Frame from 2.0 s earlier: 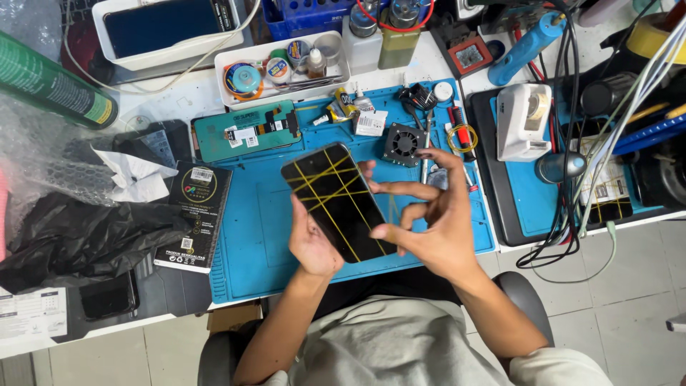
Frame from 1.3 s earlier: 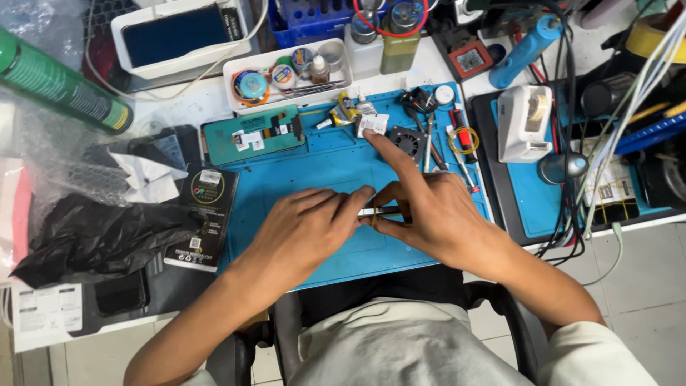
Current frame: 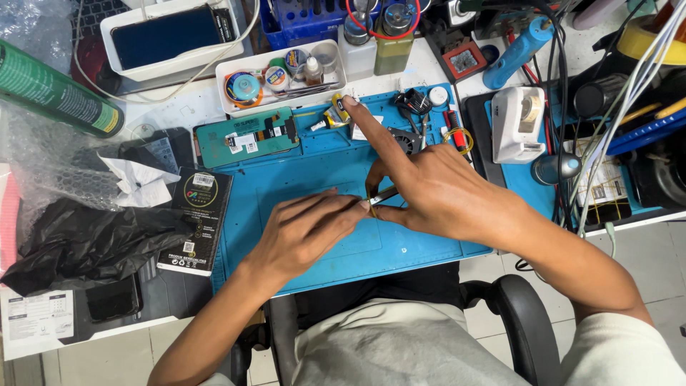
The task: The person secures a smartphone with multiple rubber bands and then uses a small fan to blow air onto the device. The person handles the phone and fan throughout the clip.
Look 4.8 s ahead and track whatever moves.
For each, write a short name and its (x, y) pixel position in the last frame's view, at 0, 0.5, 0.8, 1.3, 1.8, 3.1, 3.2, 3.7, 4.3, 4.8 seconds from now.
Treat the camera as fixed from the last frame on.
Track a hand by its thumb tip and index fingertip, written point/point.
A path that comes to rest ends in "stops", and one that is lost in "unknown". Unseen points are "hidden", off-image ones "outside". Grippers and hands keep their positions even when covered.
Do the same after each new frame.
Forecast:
black smartphone: (367, 204) (356, 212) (359, 211) (369, 195) (307, 112) (352, 204) (352, 203) (357, 208) (370, 168) (369, 155)
yellow rubber band: (371, 206) (366, 213) (365, 215) (366, 197) (348, 178) (351, 203) (352, 199) (355, 204) (366, 171) (370, 167)
left hand: (356, 223)/(364, 204) (359, 228)/(355, 191) (361, 222)/(359, 203) (348, 209)/(327, 191) (287, 151)/(261, 135) (346, 222)/(340, 208) (345, 221)/(337, 208) (354, 216)/(336, 201) (348, 178)/(332, 162) (344, 183)/(334, 168)
right hand: (375, 212)/(361, 100) (376, 221)/(353, 106) (374, 223)/(348, 106) (381, 211)/outside (438, 210)/(516, 108) (366, 186)/(351, 182) (364, 182)/(356, 179) (374, 174)/(373, 182) (416, 190)/(461, 179) (397, 173)/(401, 169)

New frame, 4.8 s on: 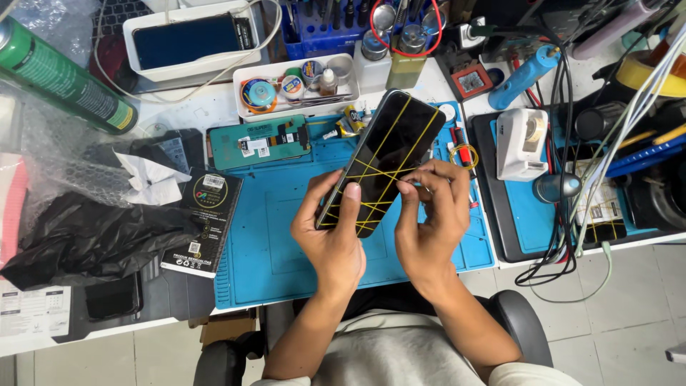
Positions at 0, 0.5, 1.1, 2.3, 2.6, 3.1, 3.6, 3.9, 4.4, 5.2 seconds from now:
black smartphone: (381, 163) (375, 163) (364, 167) (372, 172) (377, 173) (372, 186) (378, 195) (367, 212) (350, 208) (367, 209)
yellow rubber band: (381, 174) (375, 174) (362, 177) (366, 184) hidden hidden hidden hidden hidden hidden
left hand: (355, 188)/(346, 174) (343, 181)/(335, 163) (330, 180)/(323, 162) (334, 190)/(328, 170) (340, 194)/(332, 172) (330, 202)/(328, 194) (347, 214)/(348, 177) (309, 213)/(327, 145) (328, 182)/(387, 199) (348, 182)/(403, 201)
right hand: (406, 180)/(410, 177) (419, 184)/(428, 170) (398, 219)/(403, 188) (385, 230)/(407, 186) (400, 226)/(423, 185) (405, 203)/(413, 182) (395, 225)/(410, 181) (390, 233)/(395, 186) (457, 169)/(463, 153) (469, 160)/(467, 151)

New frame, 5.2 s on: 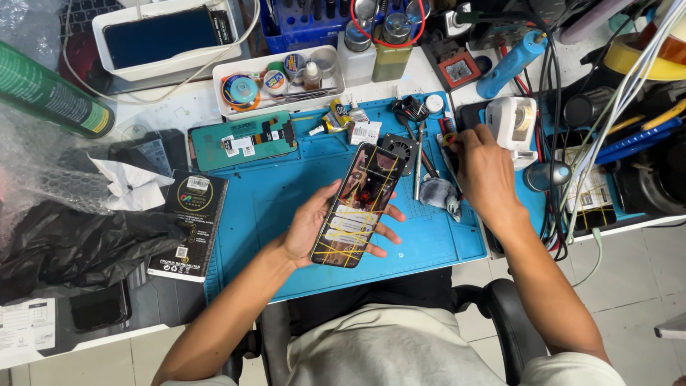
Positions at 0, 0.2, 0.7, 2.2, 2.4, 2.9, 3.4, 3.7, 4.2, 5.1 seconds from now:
black smartphone: (358, 205) (357, 206) (356, 221) (304, 199) (338, 213) (370, 218) (336, 245) (317, 221) (326, 194) (346, 229)
yellow rubber band: (450, 140) (451, 143) (444, 141) (394, 223) (421, 226) (392, 197) (358, 235) hidden hidden hidden
left hand: (337, 178)/(395, 195) (339, 180)/(393, 196) (349, 195)/(382, 220) (255, 193)/(322, 157) (290, 199)/(334, 167) (350, 240)/(353, 193) (357, 225)/(349, 237) (314, 195)/(359, 214) (304, 158)/(361, 171) (368, 209)/(381, 194)
right hand: (461, 149)/(459, 140) (463, 140)/(466, 141) (451, 134)/(437, 116) (432, 214)/(438, 119) (464, 207)/(481, 105) (371, 209)/(373, 181) (366, 216)/(357, 221) (452, 123)/(445, 113) (450, 156)/(444, 145) (465, 146)/(454, 144)

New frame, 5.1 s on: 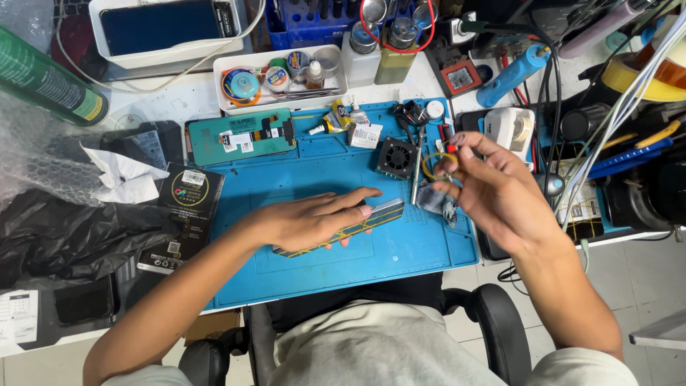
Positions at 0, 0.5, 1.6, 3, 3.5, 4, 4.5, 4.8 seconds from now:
black smartphone: (343, 228) (351, 225) (366, 230) (328, 223) (327, 227) stops
yellow rubber band: (437, 166) (391, 214) (457, 210) (378, 213) stops
left hand: (367, 210)/(379, 195) (379, 217)/(380, 194) (318, 247)/(396, 189) (356, 195)/(356, 226) (359, 185)/(358, 246) (360, 187)/(356, 248) (355, 181)/(370, 216) (354, 176)/(365, 233)
right hand: (466, 151)/(455, 148) (394, 242)/(416, 157) (485, 183)/(519, 106) (408, 234)/(406, 165) (401, 246)/(378, 180) (396, 242)/(386, 174) (397, 250)/(377, 181) (391, 249)/(378, 176)

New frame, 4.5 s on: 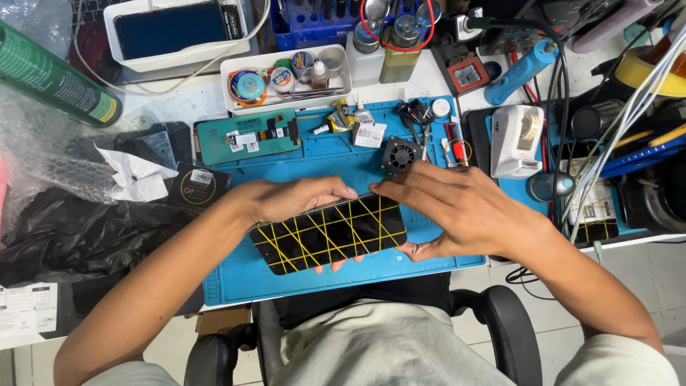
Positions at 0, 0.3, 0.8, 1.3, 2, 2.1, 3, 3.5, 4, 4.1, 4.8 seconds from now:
black smartphone: (330, 233) (330, 228) (359, 210) (327, 239) (316, 232) (300, 243) stops
yellow rubber band: (378, 223) (379, 219) (403, 214) (376, 227) (367, 225) (367, 225) hidden hidden hidden hidden hidden
left hand: (357, 183)/(374, 217) (356, 178)/(368, 235) (274, 126)/(344, 169) (311, 269)/(296, 205) (309, 270)/(297, 214) (310, 272)/(298, 212) (353, 213)/(348, 196) (358, 208)/(362, 196) (323, 179)/(345, 184) (323, 178)/(347, 175) (350, 168)/(335, 131)
right hand: (399, 251)/(378, 183) (394, 250)/(379, 178) (406, 251)/(416, 183) (385, 257)/(378, 201) (383, 259)/(369, 202) (385, 235)/(372, 199) (361, 214)/(358, 206) (365, 212)/(378, 201) (359, 228)/(351, 193) (359, 234)/(363, 188) (384, 216)/(383, 134)

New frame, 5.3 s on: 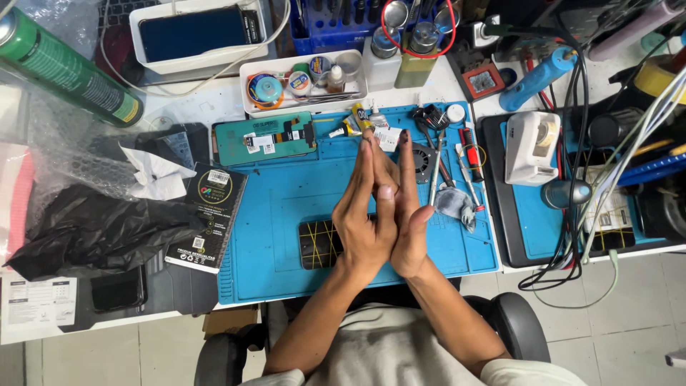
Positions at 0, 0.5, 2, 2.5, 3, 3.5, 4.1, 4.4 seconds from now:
left hand: (383, 181)/(361, 142) (373, 191)/(343, 144) (375, 189)/(360, 142) (347, 159)/(370, 165) (372, 174)/(394, 183) (369, 186)/(395, 186) (365, 188)/(390, 181) (342, 173)/(373, 201)
right hand: (428, 211)/(405, 135) (422, 218)/(398, 142) (462, 202)/(401, 134) (460, 214)/(381, 160) (476, 200)/(378, 158) (486, 209)/(387, 161) (479, 204)/(389, 153) (459, 221)/(386, 160)

